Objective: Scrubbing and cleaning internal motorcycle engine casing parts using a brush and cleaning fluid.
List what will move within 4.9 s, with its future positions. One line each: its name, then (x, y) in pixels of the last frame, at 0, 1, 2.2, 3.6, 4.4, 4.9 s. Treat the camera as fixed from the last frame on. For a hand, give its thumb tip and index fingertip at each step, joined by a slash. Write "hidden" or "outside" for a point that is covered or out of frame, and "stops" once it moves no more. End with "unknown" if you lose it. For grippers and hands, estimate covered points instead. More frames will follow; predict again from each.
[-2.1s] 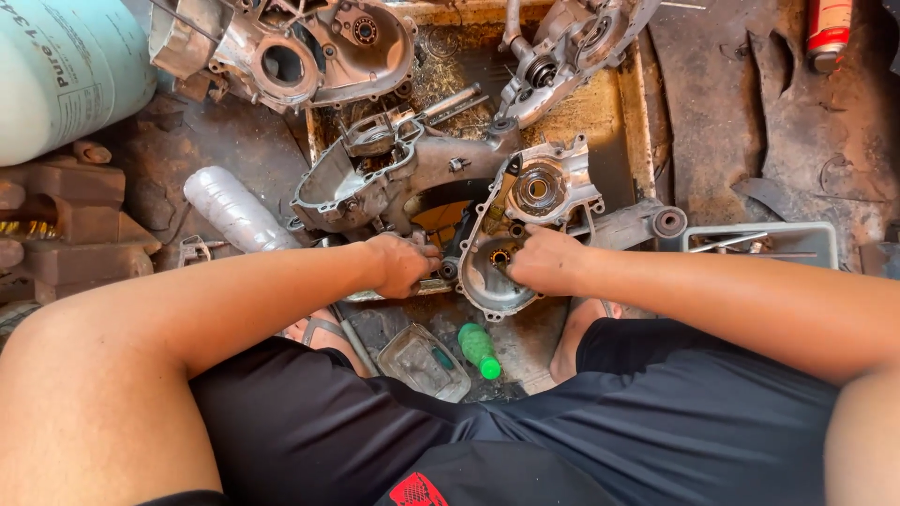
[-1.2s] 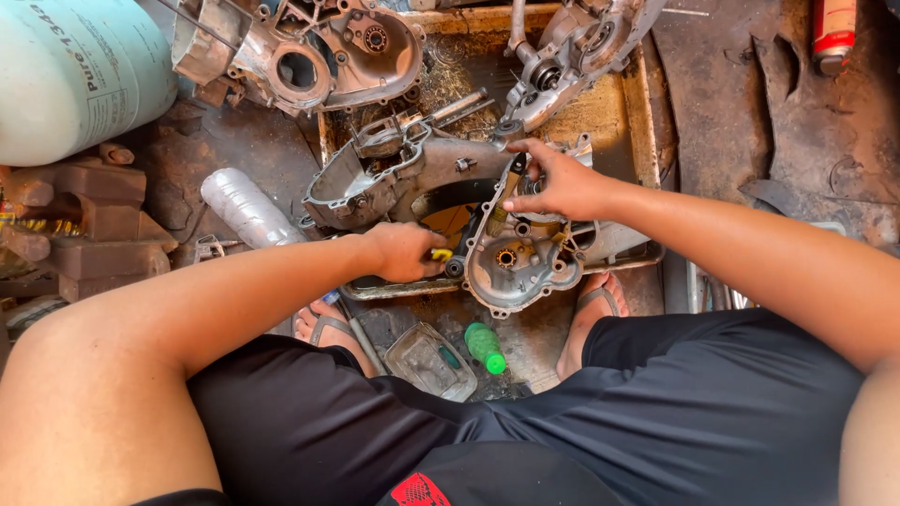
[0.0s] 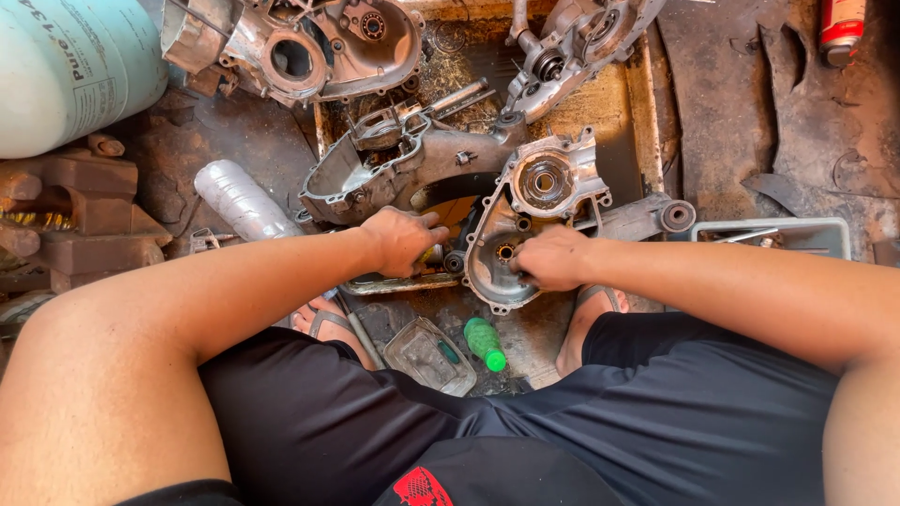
wooden-handled brush: hidden (515, 272) hidden hidden (504, 257) (514, 255)
left hand: (421, 271)/(444, 232) (419, 290)/(461, 278) (425, 284)/(459, 272) stops
right hand: (522, 281)/(529, 279) (520, 282)/(521, 274) (525, 252)/(538, 257) (532, 277)/(535, 268) (519, 271)/(520, 262) (527, 269)/(528, 260)

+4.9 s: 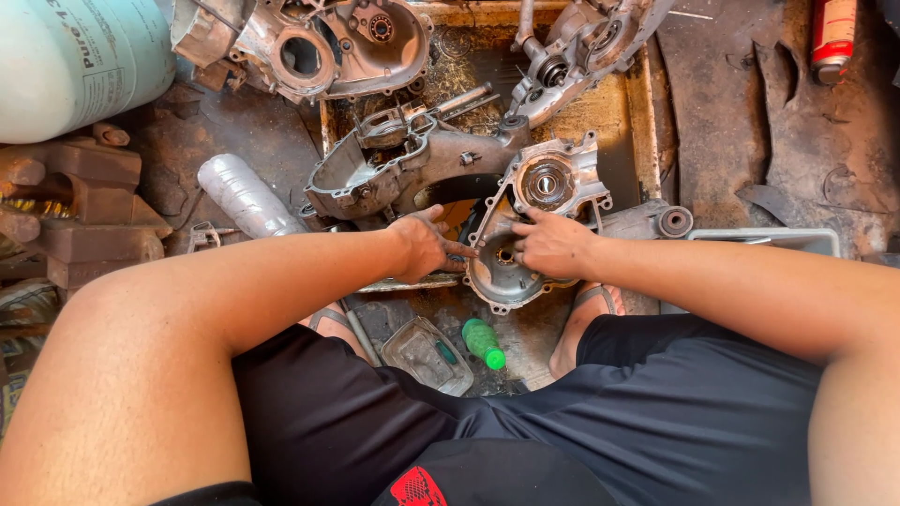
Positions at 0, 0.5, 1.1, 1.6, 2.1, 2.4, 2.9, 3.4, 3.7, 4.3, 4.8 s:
wooden-handled brush: (516, 253) (514, 256) (513, 260) (504, 258) (498, 256) (503, 245) (498, 245) (517, 242) (515, 254) (513, 255) (519, 264)
right hand: (528, 266)/(529, 258) (532, 273)/(540, 273) (527, 275)/(526, 266) (497, 268)/(507, 271) (500, 251)/(504, 253) (502, 250)/(507, 247) (499, 244)/(500, 240) (509, 254)/(520, 251) (517, 267)/(522, 254) (518, 273)/(525, 261) (517, 281)/(531, 274)

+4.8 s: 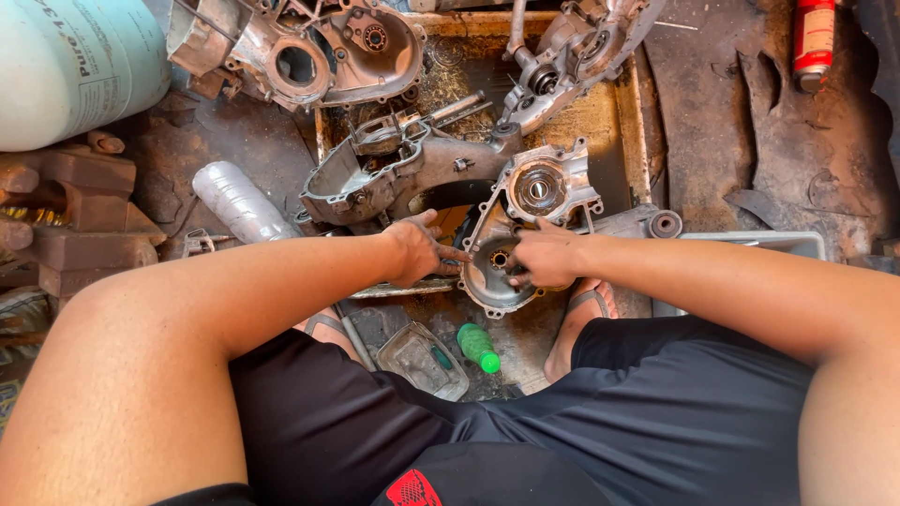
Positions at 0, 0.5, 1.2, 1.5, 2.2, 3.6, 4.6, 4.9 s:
green plastic bottle: (477, 347) (477, 347) (477, 347) (477, 347) (477, 347) (475, 349) (575, 278) (658, 238)
wooden-handled brush: (512, 268) (501, 261) (502, 268) (501, 264) (507, 249) (450, 316) (487, 225) (480, 234)
left hand: (415, 277)/(455, 272) (414, 276)/(456, 272) (415, 276)/(456, 275) (415, 278)/(457, 273) (415, 278)/(457, 273) (432, 316)/(423, 305) (487, 271)/(481, 262) (461, 270)/(450, 256)
right hand: (509, 285)/(523, 278) (491, 272)/(503, 274) (486, 256)/(505, 259) (491, 271)/(501, 266) (496, 261)/(521, 263) (523, 385)/(483, 361) (508, 217)/(517, 211) (559, 297)/(568, 258)

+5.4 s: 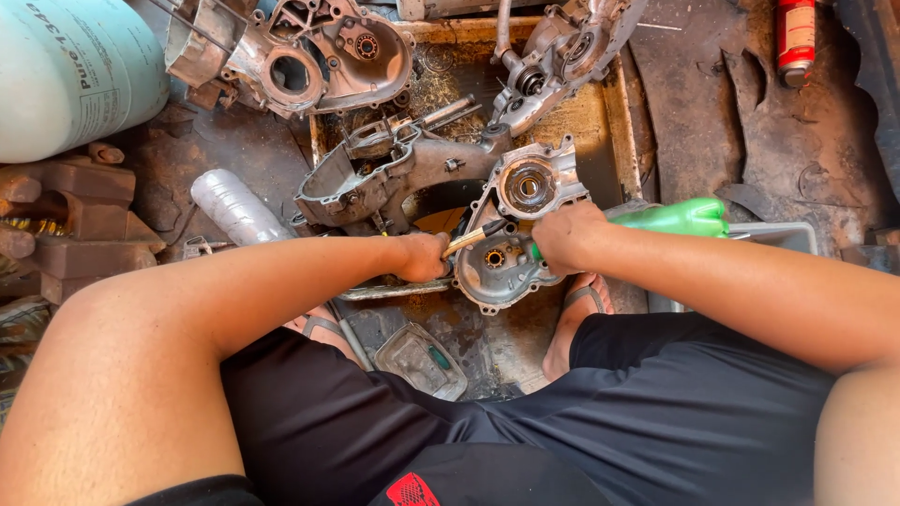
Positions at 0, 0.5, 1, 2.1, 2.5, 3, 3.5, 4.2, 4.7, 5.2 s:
green plastic bottle: (640, 229) (597, 255) (576, 266) (589, 231) (587, 248) (547, 237) (515, 287) (485, 325) stops
wooden-handled brush: (472, 236) (474, 212) (504, 185) (477, 223) (472, 226) (471, 227) (465, 223) (470, 226) (484, 241) (516, 237)
left hand: (451, 266)/(440, 254) (486, 259)/(466, 247) (539, 230)/(508, 211) (455, 263)/(446, 241) (446, 262)/(441, 240) (442, 260)/(437, 238) (433, 252)/(432, 236) (441, 262)/(440, 240) (463, 256)/(472, 232) (427, 268)/(458, 241)
right hand: (562, 254)/(564, 239) (533, 284)/(541, 250) (510, 265)/(514, 213) (550, 236)/(556, 236) (545, 257)/(552, 260) (542, 263)/(526, 227) (507, 309)/(482, 271) (530, 329)/(503, 335) (487, 291)/(495, 274) (510, 249)/(507, 248)

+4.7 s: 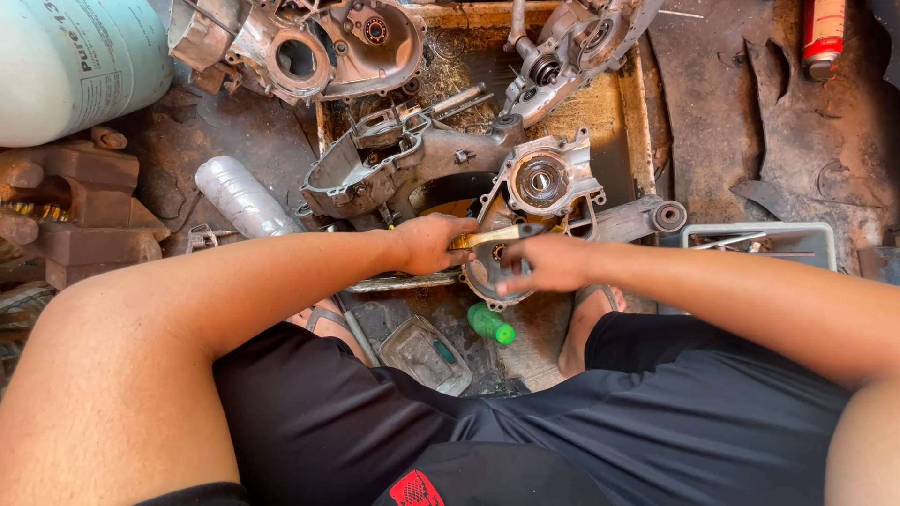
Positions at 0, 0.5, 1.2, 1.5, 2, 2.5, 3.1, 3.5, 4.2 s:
wooden-handled brush: (492, 236) (526, 234) (499, 248) (512, 247) (501, 248) (487, 250) (511, 256) (512, 252) (517, 264)
left hand: (471, 252)/(480, 227) (433, 263)/(465, 236) (418, 267)/(464, 260) (424, 265)/(466, 258) stops
right hand: (495, 289)/(504, 271) (520, 246)/(517, 245) (516, 261)/(516, 255) (520, 267)/(524, 261) (525, 270)/(539, 263) (486, 266)/(488, 260) (513, 271)/(519, 266) (504, 257)/(510, 253) (515, 276)/(519, 273)

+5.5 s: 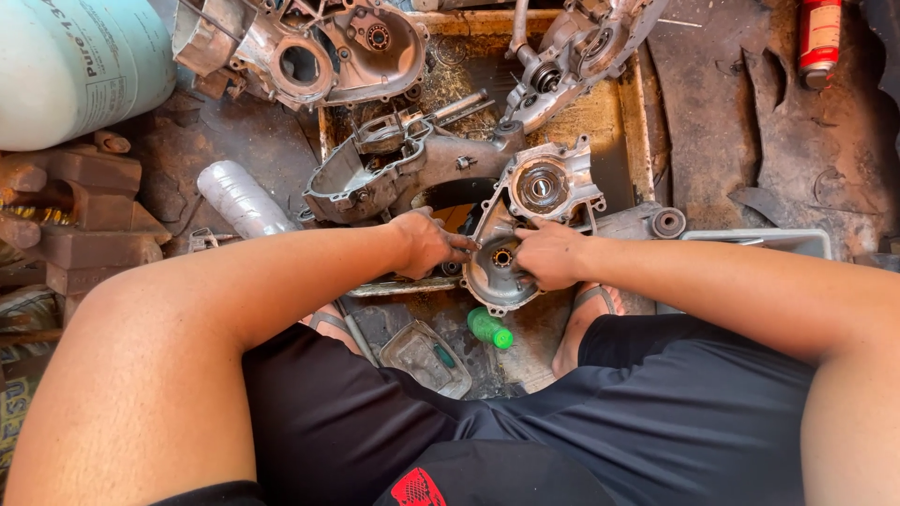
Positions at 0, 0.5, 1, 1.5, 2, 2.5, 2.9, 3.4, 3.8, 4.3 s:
wooden-handled brush: (517, 267) (507, 260) (497, 250) (519, 239) (495, 228) (500, 227) (490, 248) (494, 235) (508, 220) (499, 246)
right hand: (526, 282)/(533, 272) (516, 280)/(517, 272) (510, 264)/(510, 259) (523, 251)/(524, 248) (507, 235)/(511, 231) (509, 245)/(519, 239) (501, 252)/(499, 251) (507, 246)/(510, 245) (511, 222)/(520, 216) (506, 265)/(513, 265)

